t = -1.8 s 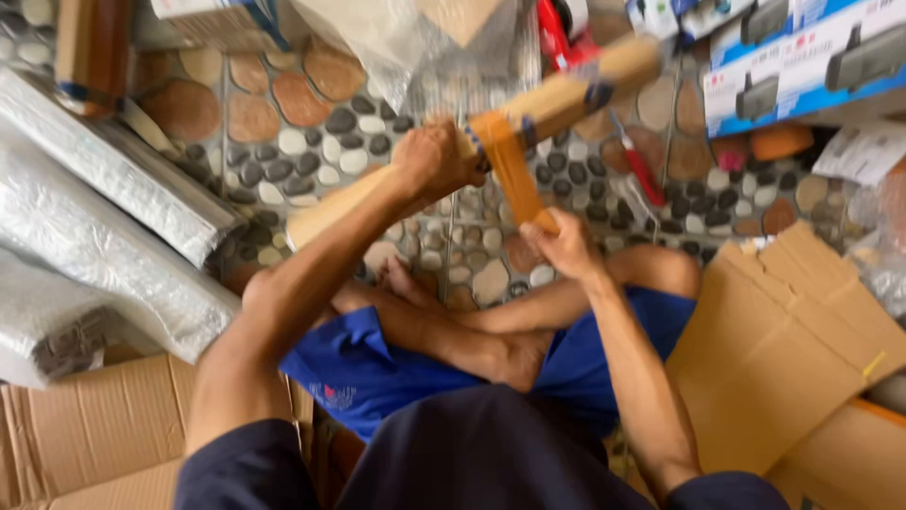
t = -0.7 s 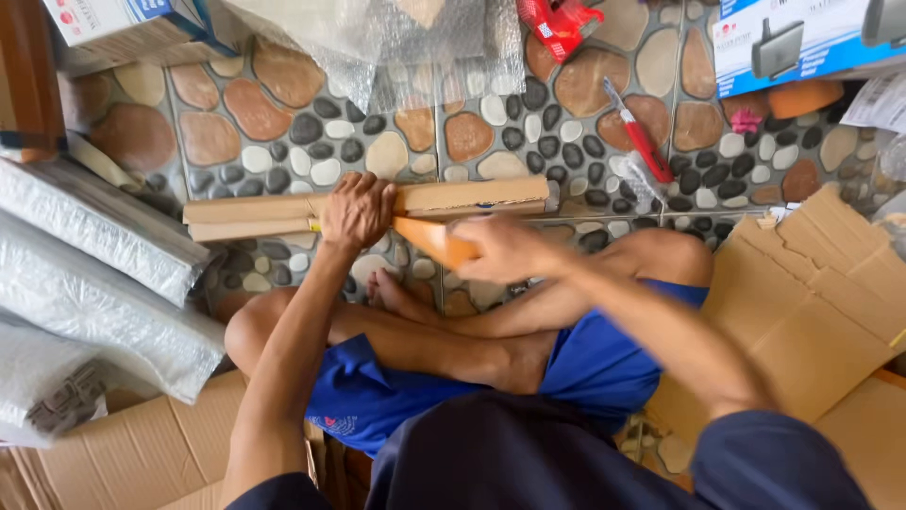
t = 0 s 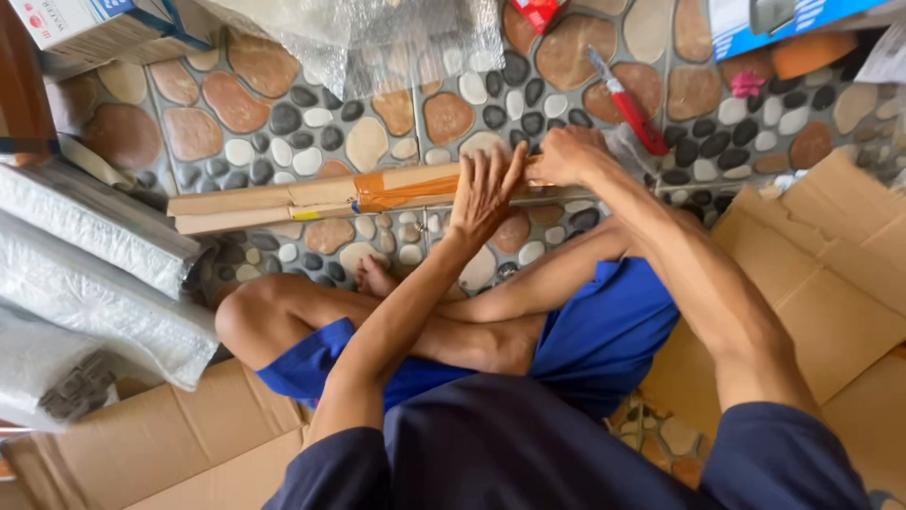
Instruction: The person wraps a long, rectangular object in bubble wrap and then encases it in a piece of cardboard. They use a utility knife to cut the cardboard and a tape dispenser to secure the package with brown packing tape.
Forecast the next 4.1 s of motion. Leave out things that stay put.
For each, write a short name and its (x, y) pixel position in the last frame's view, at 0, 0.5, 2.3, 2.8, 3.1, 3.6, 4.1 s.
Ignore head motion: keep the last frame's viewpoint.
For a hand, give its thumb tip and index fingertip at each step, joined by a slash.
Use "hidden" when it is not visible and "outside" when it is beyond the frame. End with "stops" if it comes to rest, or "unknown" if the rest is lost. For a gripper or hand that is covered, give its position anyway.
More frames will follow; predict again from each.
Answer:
long cardboard-wrapped package: (365, 193) (448, 135) (286, 148) (303, 189) (303, 191) (324, 193) (316, 200)
brown packing tape roll: (552, 170) (589, 207) outside (462, 232) (493, 225) (534, 232) (534, 232)
red utility knife: (631, 108) (631, 108) (631, 108) (631, 108) (631, 108) (622, 98) (580, 163)
left hand: (520, 206)/(522, 145) outside outside (349, 169)/(302, 125) (485, 221)/(499, 199) (471, 245)/(517, 212) (501, 278)/(518, 209)
right hand: (521, 170)/(548, 165) (589, 129)/(575, 93) (364, 231)/(399, 219) (469, 227)/(507, 227) (499, 221)/(517, 210) (610, 106)/(629, 92) (559, 197)/(559, 194)

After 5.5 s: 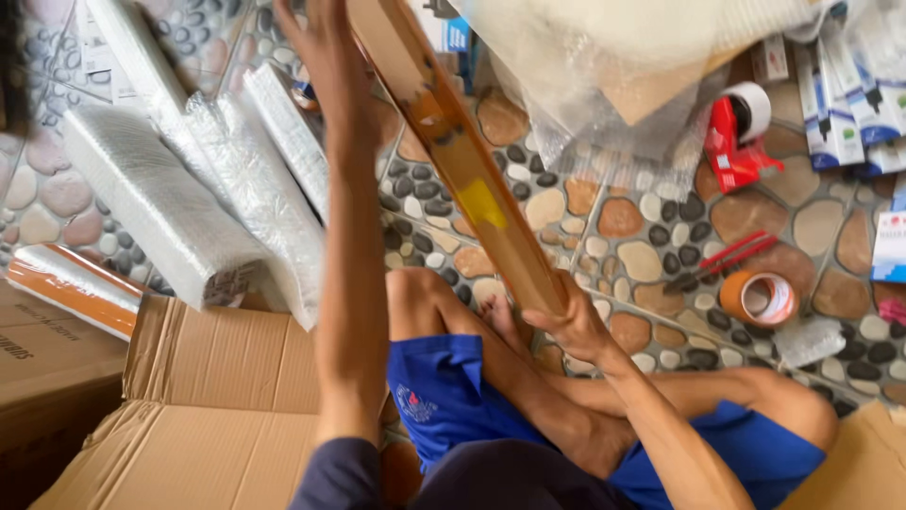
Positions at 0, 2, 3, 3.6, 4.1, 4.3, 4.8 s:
long cardboard-wrapped package: (453, 149) outside hidden hidden hidden hidden hidden
clear bubble wrap sheet: (630, 153) (635, 131) (692, 345) (670, 202) (600, 237) (602, 228) (597, 223)
right hand: (525, 308)/(538, 270) (642, 176)/(656, 160) (671, 292)/(774, 184) (761, 308)/(761, 312) (685, 298)/(711, 272) (713, 234)/(724, 228) (794, 127)/(826, 85)

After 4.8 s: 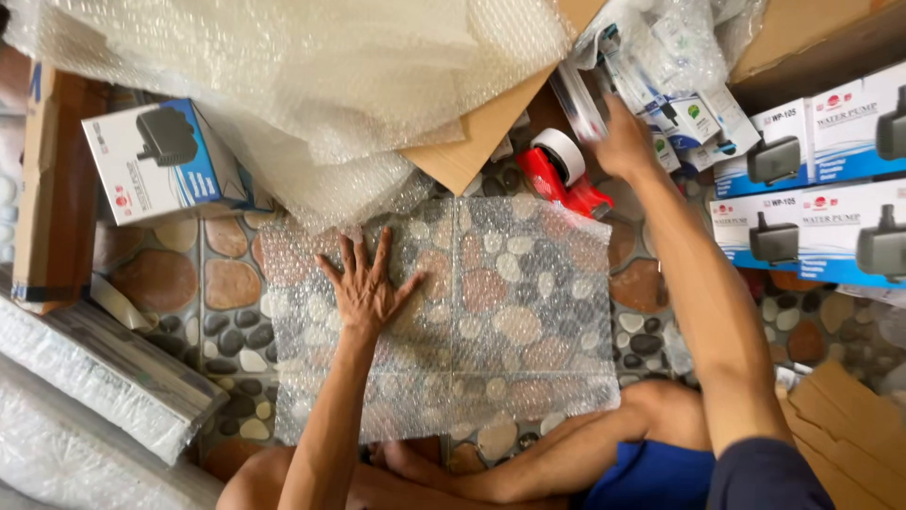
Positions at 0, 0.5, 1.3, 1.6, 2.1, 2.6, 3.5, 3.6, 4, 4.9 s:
clear bubble wrap sheet: (442, 319) (433, 341) (433, 341) (433, 341) (444, 337) (445, 300) (447, 317) (440, 311) (456, 338) (449, 274)
long white aquarium lamp box: (578, 99) (792, 377) (446, 362) (438, 360) (453, 376) (457, 348) (448, 360) (442, 356) (449, 378) (444, 275)
left hand: (425, 273)/(387, 225) (406, 307)/(371, 267) (333, 362)/(276, 346) (421, 385)/(418, 351) (461, 401)/(423, 354) (436, 324)/(419, 314) (449, 381)/(426, 351) (443, 377)/(420, 354) (455, 388)/(422, 369) (480, 263)/(444, 231)
right hand: (594, 150)/(608, 100) outside (555, 367)/(561, 337) (504, 421)/(494, 404) (500, 387)/(504, 384) (528, 371)/(536, 350) (554, 362)/(563, 332) (555, 367)/(573, 329) (561, 386)/(589, 360) (469, 277)/(495, 242)

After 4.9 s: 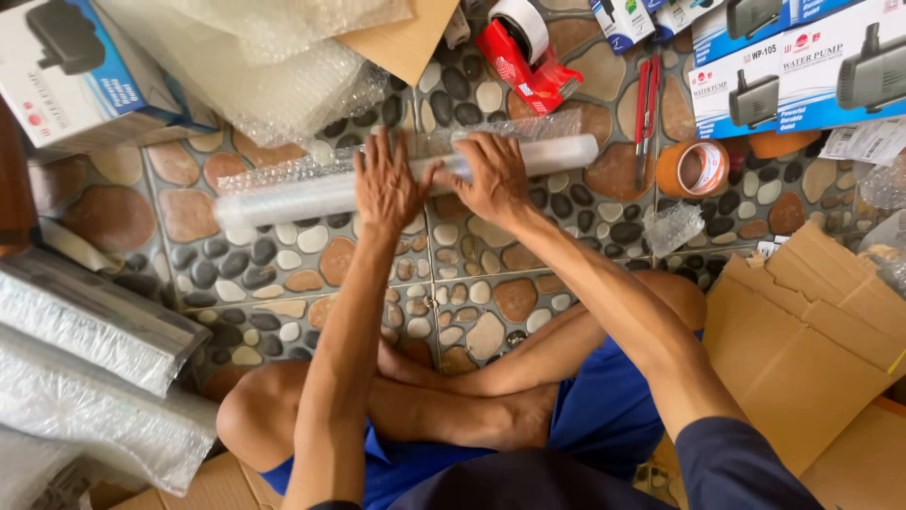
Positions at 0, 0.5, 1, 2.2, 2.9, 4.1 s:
red utility knife: (646, 116) (646, 116) (646, 116) (646, 116) (586, 222) (848, 459)
clear bubble wrap sheet: (408, 173) (393, 214) (393, 197) (436, 201) (365, 161) (338, 193)
long white aquarium lamp box: (408, 181) (392, 214) (392, 196) (435, 201) (365, 161) (338, 193)
left hand: (443, 164)/(403, 135) (394, 220)/(395, 197) (413, 261)/(396, 208) (486, 217)/(440, 188) (410, 182)/(379, 141) (449, 269)/(461, 239)
right hand: (433, 180)/(456, 140) (463, 237)/(450, 196) (555, 81)/(558, 72) (564, 142)/(569, 128) (572, 218)/(586, 213) (804, 422)/(830, 428)

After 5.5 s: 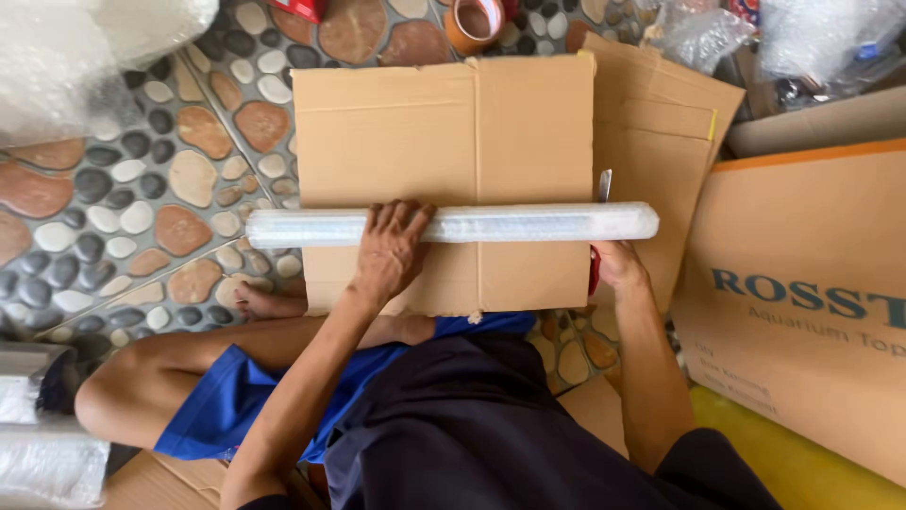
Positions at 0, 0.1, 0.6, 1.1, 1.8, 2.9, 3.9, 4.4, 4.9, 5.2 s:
red utility knife: (599, 248) (592, 194) (437, 144) (585, 169) (543, 187) stops
clear bubble wrap sheet: (453, 224) (444, 206) (240, 153) (219, 170) (228, 174) (251, 219) (74, 276) (82, 284) (94, 294) (89, 297)
long white aquarium lamp box: (453, 224) (444, 206) (240, 153) (219, 170) (228, 174) (251, 219) hidden hidden hidden hidden
flat brown cardboard sheet: (446, 184) (428, 158) (225, 129) (209, 162) (218, 149) (230, 160) (219, 125) (228, 135) (250, 156) (252, 158)
left hand: (426, 245)/(432, 210) (395, 238)/(399, 197) (230, 204)/(198, 155) (224, 192)/(203, 154) (237, 195)/(220, 163) (252, 241)/(245, 209) (253, 173)/(210, 169) (276, 210)/(227, 194) (293, 245)/(258, 226) (270, 246)/(233, 227)
right hand: (578, 232)/(589, 225) (563, 205)/(571, 196) (398, 107)/(401, 93) (579, 160)/(583, 147) (341, 236)/(285, 223) (309, 228)/(317, 230) (308, 204)/(278, 148) (311, 198)/(298, 165) (295, 254)/(278, 205) (281, 254)/(284, 209)

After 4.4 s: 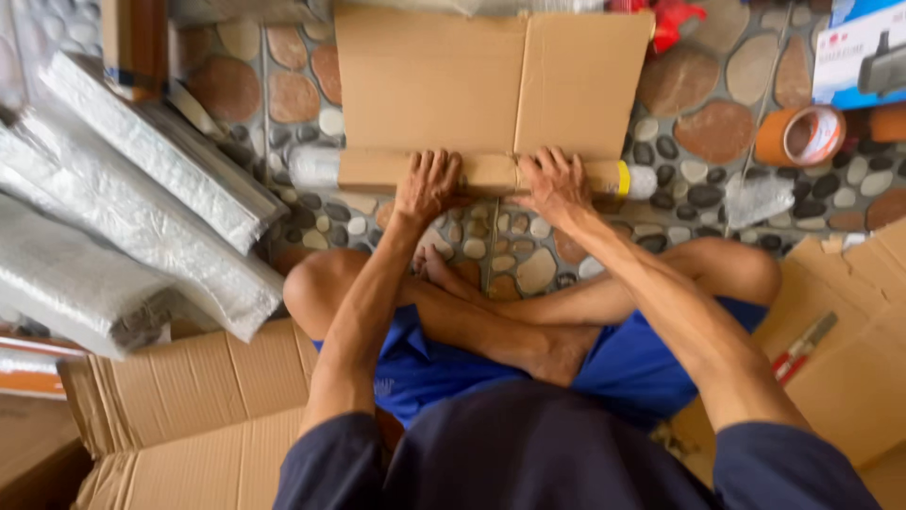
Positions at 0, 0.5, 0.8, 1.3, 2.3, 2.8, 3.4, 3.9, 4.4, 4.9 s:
clear bubble wrap sheet: (314, 167) (316, 179) (313, 179) (319, 186) (323, 208) (317, 208) (312, 177) (305, 158) (300, 126) (299, 143)
flat brown cardboard sheet: (488, 102) (490, 128) (493, 132) (489, 129) (491, 158) (478, 148) (475, 136) (473, 130) (470, 114) (473, 141)
left hand: (481, 187)/(454, 152) (469, 221)/(454, 188) (452, 211)/(439, 181) (440, 217)/(423, 176) (460, 236)/(443, 198) (495, 227)/(475, 179) (517, 159)/(473, 141) (509, 115)/(476, 86) (489, 61)/(464, 76) (493, 99)/(464, 116)
right hand: (513, 193)/(526, 161) (471, 233)/(487, 185) (463, 229)/(488, 191) (484, 230)/(502, 179) (513, 240)/(534, 199) (510, 200)/(523, 169) (498, 116)/(528, 84) (507, 110)/(522, 89) (499, 147)/(515, 79) (501, 169)/(511, 115)

